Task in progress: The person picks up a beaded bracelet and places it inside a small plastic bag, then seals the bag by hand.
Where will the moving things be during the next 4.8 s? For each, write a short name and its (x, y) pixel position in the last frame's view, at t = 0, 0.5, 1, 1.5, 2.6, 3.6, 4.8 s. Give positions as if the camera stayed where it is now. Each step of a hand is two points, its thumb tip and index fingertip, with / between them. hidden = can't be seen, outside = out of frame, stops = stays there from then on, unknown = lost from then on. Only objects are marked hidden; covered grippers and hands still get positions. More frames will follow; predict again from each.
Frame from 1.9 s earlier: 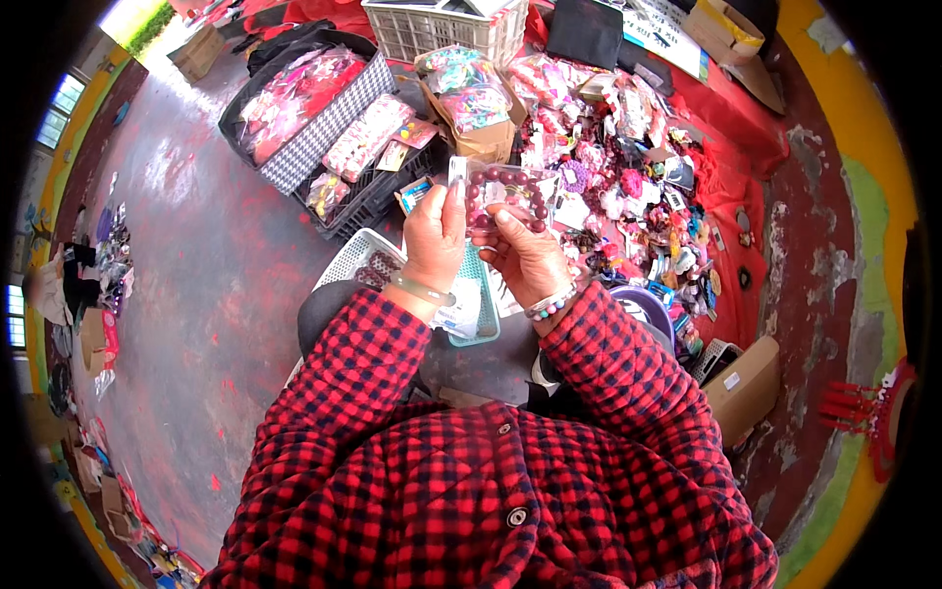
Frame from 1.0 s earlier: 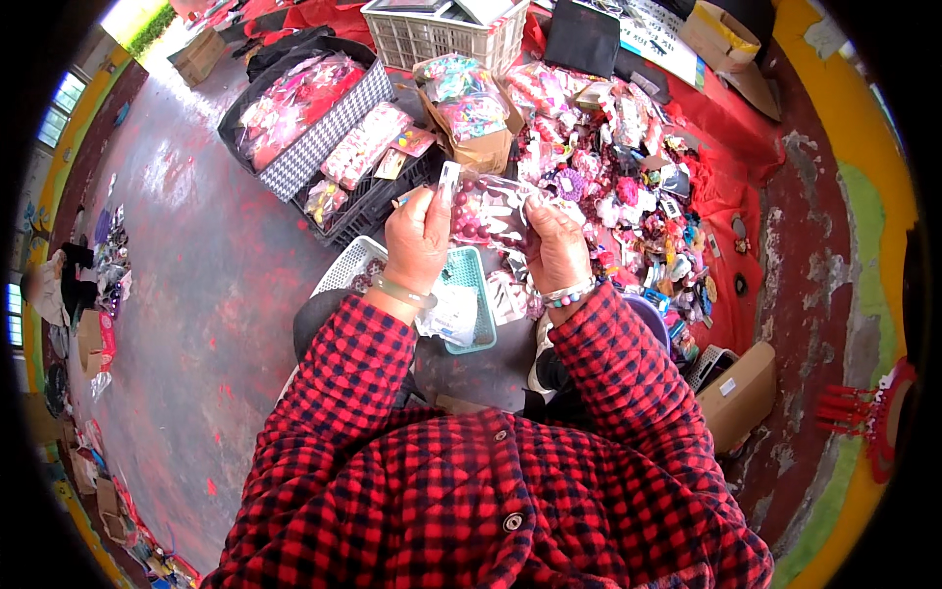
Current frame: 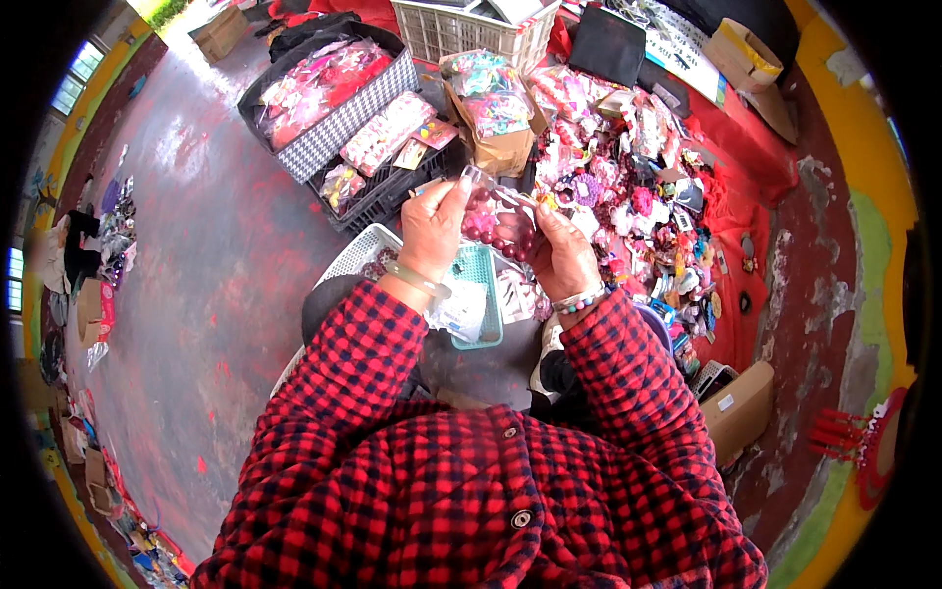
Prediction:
bagged dark red bead bracelet: (499, 218) (498, 227) (360, 193) (298, 313) (344, 306) (356, 307) (358, 301)
left hand: (465, 184)/(474, 191) (466, 181)/(480, 187) (330, 167)/(349, 165) (305, 306)/(307, 304) (361, 319)/(358, 308) (370, 321)/(373, 315) (360, 312)/(344, 317)
right hand: (545, 207)/(518, 202) (543, 208)/(517, 205) (566, 194)/(537, 192) (558, 246)/(546, 250) (529, 251)/(520, 260) (527, 257)/(520, 268) (533, 265)/(526, 275)

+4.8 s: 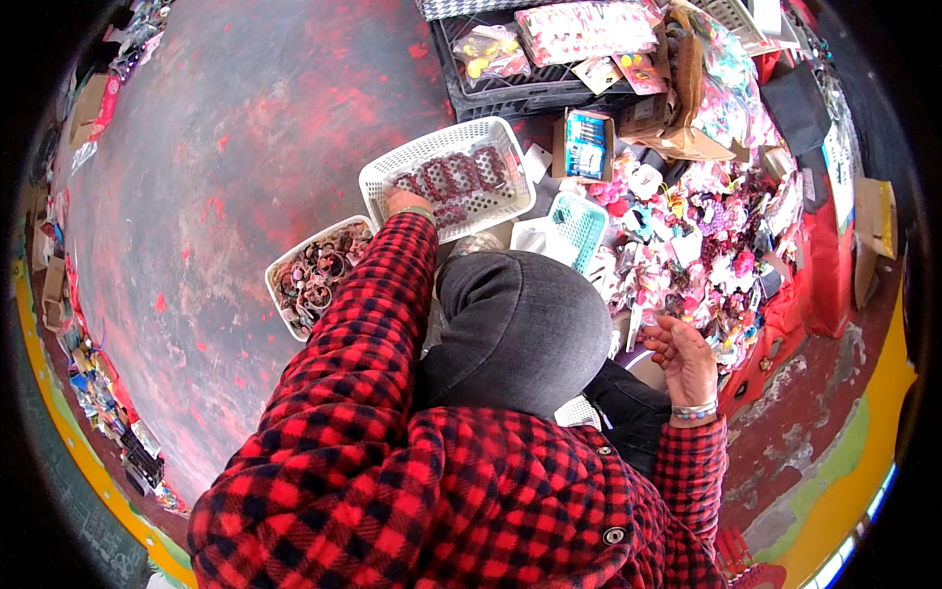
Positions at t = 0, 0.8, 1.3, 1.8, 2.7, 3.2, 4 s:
bagged dark red bead bracelet: (436, 180) (436, 180) (436, 180) (436, 180) (458, 172) (460, 175) (637, 276)
left hand: (413, 198)/(391, 196) (389, 179)/(394, 163) (408, 192)/(405, 178) (417, 198)/(418, 189) (443, 172)/(451, 152) (448, 165)/(456, 162) (518, 191)/(519, 183)
right hand: (682, 325)/(664, 321) (683, 328)/(665, 323) (681, 326)/(664, 321) (682, 327)/(664, 322) (683, 338)/(666, 336) (682, 339)/(665, 337) (661, 270)/(662, 250)

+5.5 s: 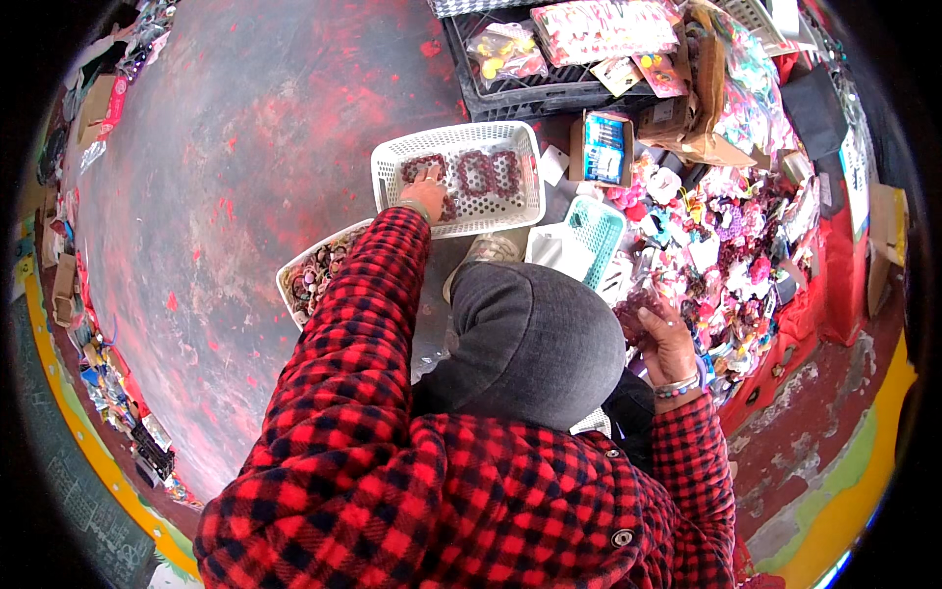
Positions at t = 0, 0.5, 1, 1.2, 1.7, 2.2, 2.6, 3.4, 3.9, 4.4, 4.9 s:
bagged dark red bead bracelet: (636, 315) (636, 317) (641, 334) stops
bagged dark red bead bracelet: (475, 174) (475, 174) (475, 174) (489, 175) (486, 173) (496, 194) stops
bagged dark red bead bracelet: (505, 172) (505, 172) (505, 172) (505, 172) (505, 172) (505, 172) (504, 167) (507, 134) (485, 160) stops
left hand: (432, 205)/(442, 189) (448, 212)/(460, 201) (467, 169)/(469, 144) (474, 176)/(473, 154) (458, 164)/(451, 168) (448, 195)/(435, 192) (490, 172)/(475, 165) (492, 147)/(485, 137) (467, 148)/(479, 137) (486, 196)/(500, 178) (471, 173)/(471, 146)
right hand: (645, 311)/(637, 295) (645, 312)/(636, 298) (651, 327)/(645, 315) (653, 327)/(647, 316) (652, 326)/(645, 314) stops

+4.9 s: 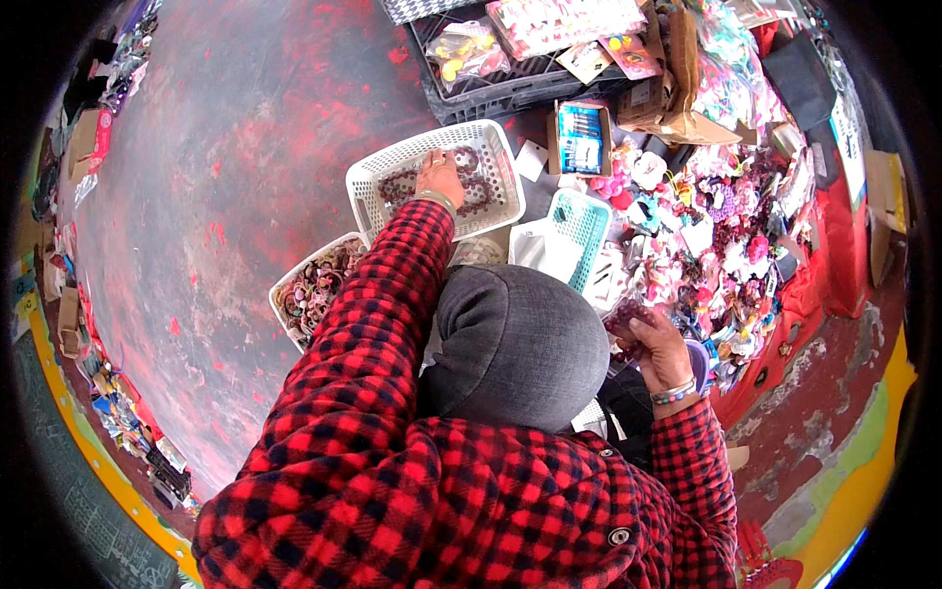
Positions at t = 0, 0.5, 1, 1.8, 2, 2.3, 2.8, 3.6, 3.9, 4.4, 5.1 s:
bagged dark red bead bracelet: (627, 325) (634, 314) (598, 256) (455, 166) (441, 171) (434, 179) (444, 177) hidden hidden hidden hidden
left hand: (450, 176)/(448, 149) (456, 177)/(451, 153) (579, 244)/(591, 237) (447, 161)/(444, 155) (447, 156)/(438, 153) (445, 174)/(432, 174) (455, 185)/(451, 178) (458, 49)/(470, 51) (728, 315)/(719, 311) (712, 248)/(710, 247) (710, 248)/(709, 246)
right hand: (635, 322)/(627, 310) (660, 306)/(651, 288) (634, 269)/(627, 255) (662, 330)/(647, 322) (660, 330)/(646, 324) (661, 331)/(646, 323) (661, 339)/(647, 330) (682, 447)/(668, 450) (722, 325)/(719, 319) (696, 242)/(705, 237) (675, 249)/(676, 246)

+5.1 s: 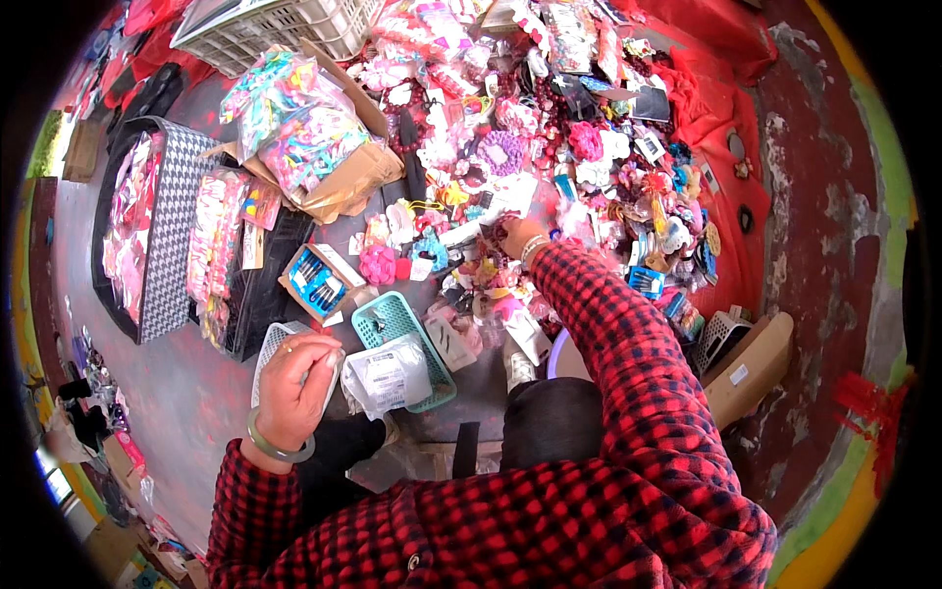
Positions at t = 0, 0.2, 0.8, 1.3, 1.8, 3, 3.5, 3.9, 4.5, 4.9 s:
loose red bead bracelet: (497, 233) (492, 244) (412, 447) (384, 411) (351, 344) (337, 403) (334, 405) (342, 400) (352, 399) (351, 401)
gray-brown cloth: hidden hidden hidden (615, 476) (610, 452) (615, 364) (600, 363) (607, 387) (638, 428) (627, 400)
left hand: (330, 358)/(332, 354) (343, 397)/(345, 391) (328, 437)/(420, 390) (363, 396)/(402, 360) (337, 332)/(360, 308) (311, 394)/(332, 370) (316, 394)/(332, 371) (322, 390)/(340, 365) (329, 390)/(349, 369) (325, 391)/(344, 372)
right hand: (504, 238)/(510, 229) (489, 249)/(497, 237) (438, 413)/(419, 395) (680, 390)/(679, 377) (635, 452)/(640, 443) (611, 378)/(628, 353) (598, 369)/(603, 339) (618, 361)/(610, 354) (660, 374)/(649, 375) (641, 358)/(635, 360)

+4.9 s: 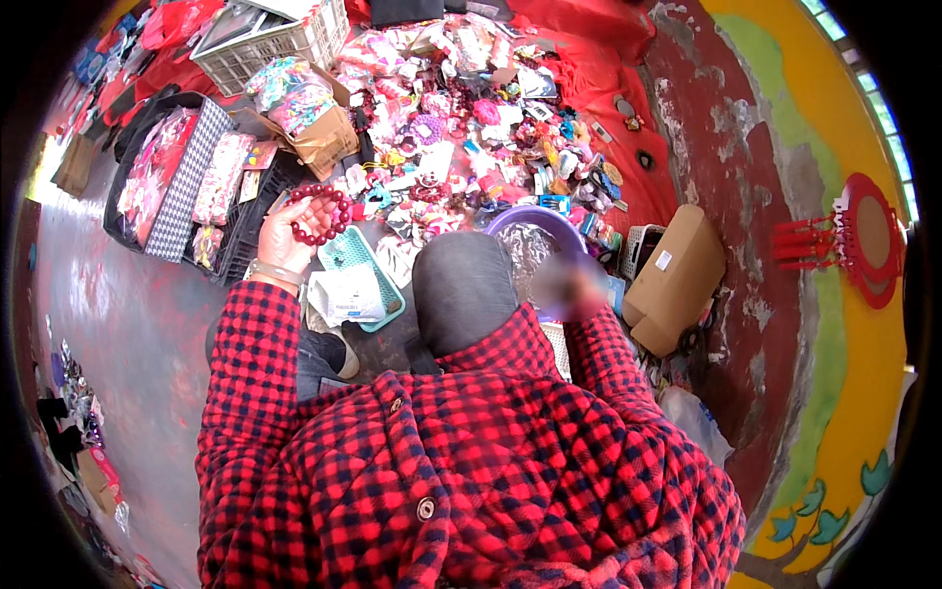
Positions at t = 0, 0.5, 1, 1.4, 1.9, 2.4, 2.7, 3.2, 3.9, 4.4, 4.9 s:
loose red bead bracelet: (318, 214) (319, 213) (315, 214) (311, 215) (307, 214) (307, 214) (305, 214) (312, 216) (338, 217) (330, 223) (334, 217)
gray-brown cloth: (556, 287) (567, 291) (577, 277) (575, 281) (578, 273) (578, 266) (578, 263) (589, 267) (605, 280) (582, 280) (577, 272)
left hand: (303, 199)/(318, 189) (306, 197)/(321, 188) (302, 200)/(314, 191) (297, 201)/(312, 190) (296, 199)/(308, 189) (296, 201)/(309, 190) (294, 200)/(307, 191) (301, 196)/(314, 195) (317, 207)/(333, 193) (319, 214)/(328, 199) (321, 207)/(333, 195)
right hand: (567, 267)/(563, 271) (566, 276)/(564, 275) (585, 254)/(579, 252) (578, 264)/(574, 254) (585, 240)/(580, 245) (591, 230)/(587, 249) (590, 229)/(584, 245) (596, 247)/(590, 243) (630, 235)/(614, 244) (598, 232)/(601, 252) (589, 226)/(590, 240)

